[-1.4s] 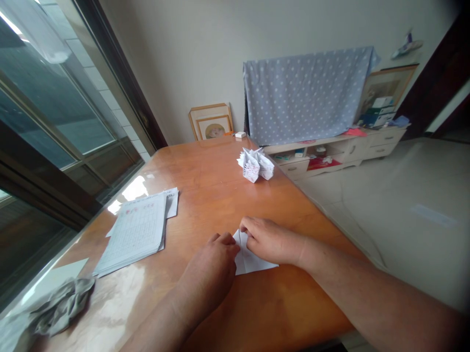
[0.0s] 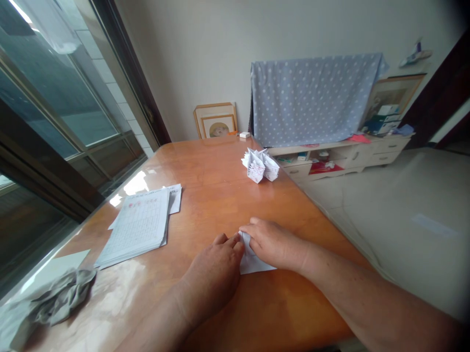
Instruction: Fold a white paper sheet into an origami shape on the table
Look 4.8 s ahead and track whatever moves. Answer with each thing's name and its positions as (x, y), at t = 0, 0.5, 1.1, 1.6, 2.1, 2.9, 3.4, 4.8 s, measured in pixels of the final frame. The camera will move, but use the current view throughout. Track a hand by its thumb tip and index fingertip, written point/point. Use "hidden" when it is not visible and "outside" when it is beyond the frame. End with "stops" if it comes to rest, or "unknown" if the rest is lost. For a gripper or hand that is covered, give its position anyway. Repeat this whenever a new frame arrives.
white folded paper sheet: (248, 258) (250, 261) (243, 261) (242, 264) (243, 264) (247, 258) (244, 259) (250, 270)
left hand: (233, 266)/(248, 257) (236, 267)/(249, 255) (227, 284)/(235, 258) (216, 301)/(224, 273) (217, 309)/(222, 279) (235, 250)/(232, 243) (234, 251)/(232, 242) (237, 255)/(235, 249)
right hand: (253, 239)/(246, 242) (248, 242)/(245, 244) (251, 241)/(247, 245) (251, 241)/(250, 247) (239, 253)/(246, 245) (248, 234)/(244, 240) (248, 236)/(245, 234) (251, 245)/(248, 237)

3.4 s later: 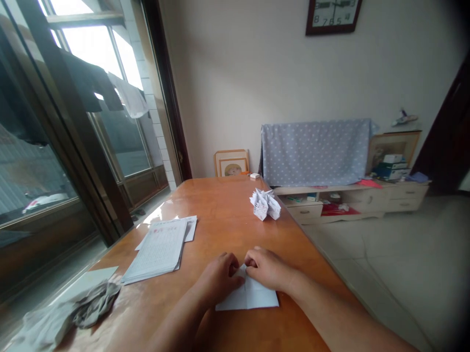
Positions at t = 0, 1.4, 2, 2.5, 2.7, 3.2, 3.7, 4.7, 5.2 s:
white folded paper sheet: (246, 291) (251, 302) (250, 288) (251, 288) (255, 277) (262, 262) (247, 279) (230, 272) (245, 275)
left hand: (238, 281)/(236, 272) (240, 285)/(239, 279) (246, 270)/(243, 272) (248, 261)/(244, 274) (247, 259)/(245, 275) (235, 262)/(233, 275) (246, 257)/(238, 267) (227, 243)/(222, 253) (238, 256)/(238, 253)
right hand: (252, 269)/(249, 266) (253, 277)/(251, 269) (250, 266)/(247, 252) (246, 256)/(247, 262) (250, 247)/(253, 254) (260, 235)/(263, 242) (246, 252)/(249, 259) (258, 258)/(261, 263) (251, 261)/(251, 263)

